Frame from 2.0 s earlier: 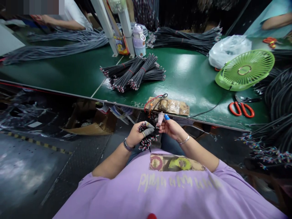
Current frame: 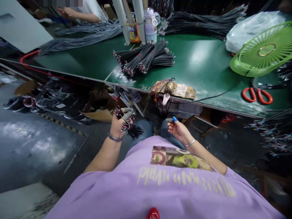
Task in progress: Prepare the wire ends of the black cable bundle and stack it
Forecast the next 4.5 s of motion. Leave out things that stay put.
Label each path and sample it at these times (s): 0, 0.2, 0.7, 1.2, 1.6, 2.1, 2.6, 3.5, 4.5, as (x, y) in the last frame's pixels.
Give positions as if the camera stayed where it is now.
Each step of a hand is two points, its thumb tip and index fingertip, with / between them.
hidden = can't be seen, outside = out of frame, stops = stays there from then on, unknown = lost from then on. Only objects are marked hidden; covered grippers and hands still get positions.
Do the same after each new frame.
black cable bundle: (128, 125) (130, 126) (135, 126) (152, 124) (156, 124) (154, 122) (154, 123) (151, 122) (154, 115)
left hand: (131, 113)/(131, 110) (134, 116)/(133, 112) (142, 117)/(142, 112) (160, 121)/(160, 115) (163, 125)/(162, 119) (161, 117)/(159, 119) (160, 117)/(160, 116) (160, 118)/(160, 117) (162, 109)/(159, 108)
right hand: (173, 117)/(169, 121) (175, 121)/(171, 124) (171, 124)/(170, 125) (164, 117)/(163, 118) (161, 117)/(160, 115) (164, 116)/(162, 114) (166, 113)/(164, 113) (169, 107)/(169, 108) (171, 94)/(162, 100)

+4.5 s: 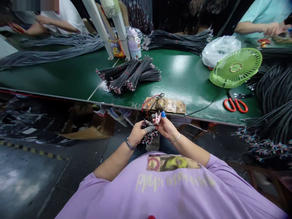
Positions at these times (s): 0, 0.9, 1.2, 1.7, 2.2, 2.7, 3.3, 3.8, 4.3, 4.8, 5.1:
black cable bundle: (148, 134) (144, 134) (145, 133) (145, 135) (145, 143) (145, 139) (145, 139) (151, 142) stops
left hand: (156, 128)/(153, 126) (153, 128)/(151, 126) (153, 128)/(151, 126) (154, 130)/(151, 128) (153, 135)/(151, 134) (152, 131)/(150, 134) (152, 132)/(150, 130) (157, 139)/(157, 128) (157, 135)/(152, 132) (156, 134)/(153, 133) (155, 133)/(152, 135)
right hand: (163, 110)/(155, 117) (168, 120)/(161, 126) (168, 122)/(162, 127) (165, 123)/(162, 127) (161, 126)/(158, 127) (161, 127)/(157, 127) (159, 128)/(159, 128) (152, 134)/(151, 130) (154, 131)/(156, 131) (156, 130)/(158, 131) (161, 126)/(159, 128)

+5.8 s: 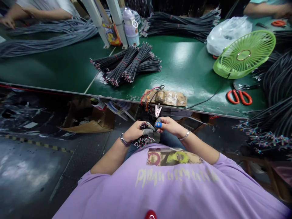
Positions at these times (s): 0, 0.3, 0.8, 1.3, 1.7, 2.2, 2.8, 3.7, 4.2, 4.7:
black cable bundle: (144, 137) (142, 132) (145, 129) (145, 129) (143, 129) (145, 127) (144, 128) (147, 134) stops
left hand: (153, 131)/(154, 130) (150, 123)/(151, 120) (153, 120)/(153, 118) (155, 122)/(154, 120) (151, 121)/(151, 119) (154, 119)/(153, 117) (153, 121)/(153, 119) (156, 127)/(151, 125) (155, 126)/(152, 127) (156, 127)/(152, 128)
right hand: (155, 125)/(158, 127) (161, 109)/(156, 116) (161, 103)/(155, 109) (164, 105)/(155, 111) (159, 106)/(155, 113) (161, 102)/(155, 109) (165, 105)/(156, 112) (153, 123)/(156, 123) (158, 121)/(156, 123) (156, 122)/(155, 124)

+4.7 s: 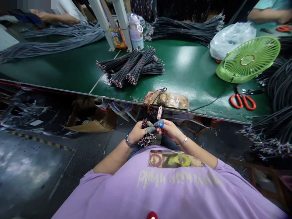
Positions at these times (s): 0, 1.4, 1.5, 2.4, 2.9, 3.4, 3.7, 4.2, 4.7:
right hand: (158, 124)/(157, 126) (157, 127)/(156, 126) (157, 127)/(156, 126) (158, 123)/(158, 126) (158, 127)/(157, 127) (158, 130)/(156, 126) (158, 123)/(157, 126) (159, 126)/(157, 126) (159, 130)/(161, 131)

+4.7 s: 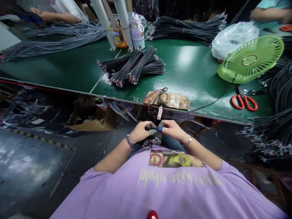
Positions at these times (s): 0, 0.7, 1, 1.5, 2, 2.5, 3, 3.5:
black cable bundle: (150, 138) (145, 127) (146, 127) (147, 130) (147, 134) (147, 135) (146, 133) (148, 136)
left hand: (158, 132)/(156, 130) (156, 121)/(153, 122) (158, 121)/(154, 123) (158, 123)/(154, 124) (157, 129)/(157, 126) (158, 130)/(156, 124) (157, 127)/(154, 128) (158, 133)/(155, 130)
right hand: (160, 130)/(161, 131) (163, 109)/(158, 116) (163, 105)/(157, 111) (169, 107)/(158, 114) (160, 123)/(160, 124) (156, 125)/(159, 124) (157, 127)/(157, 124) (159, 131)/(159, 128)

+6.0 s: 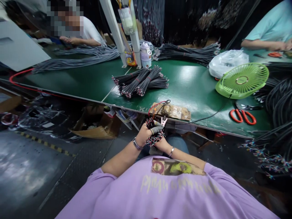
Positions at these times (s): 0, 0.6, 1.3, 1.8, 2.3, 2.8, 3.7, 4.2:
black cable bundle: (154, 134) (149, 135) (153, 144) (154, 145) (155, 143) (155, 144) (151, 143) (150, 143)
left hand: (163, 128)/(162, 127) (153, 129)/(154, 131) (158, 137)/(159, 139) (160, 139)/(161, 135) (157, 136)/(156, 134) (157, 136)/(155, 136) stops
right hand: (150, 143)/(151, 140) (149, 146)/(149, 141) (159, 137)/(159, 136) (159, 137)/(158, 134) (164, 131)/(160, 132) (163, 133)/(161, 133) (163, 133)/(161, 135) (161, 134)/(160, 135)

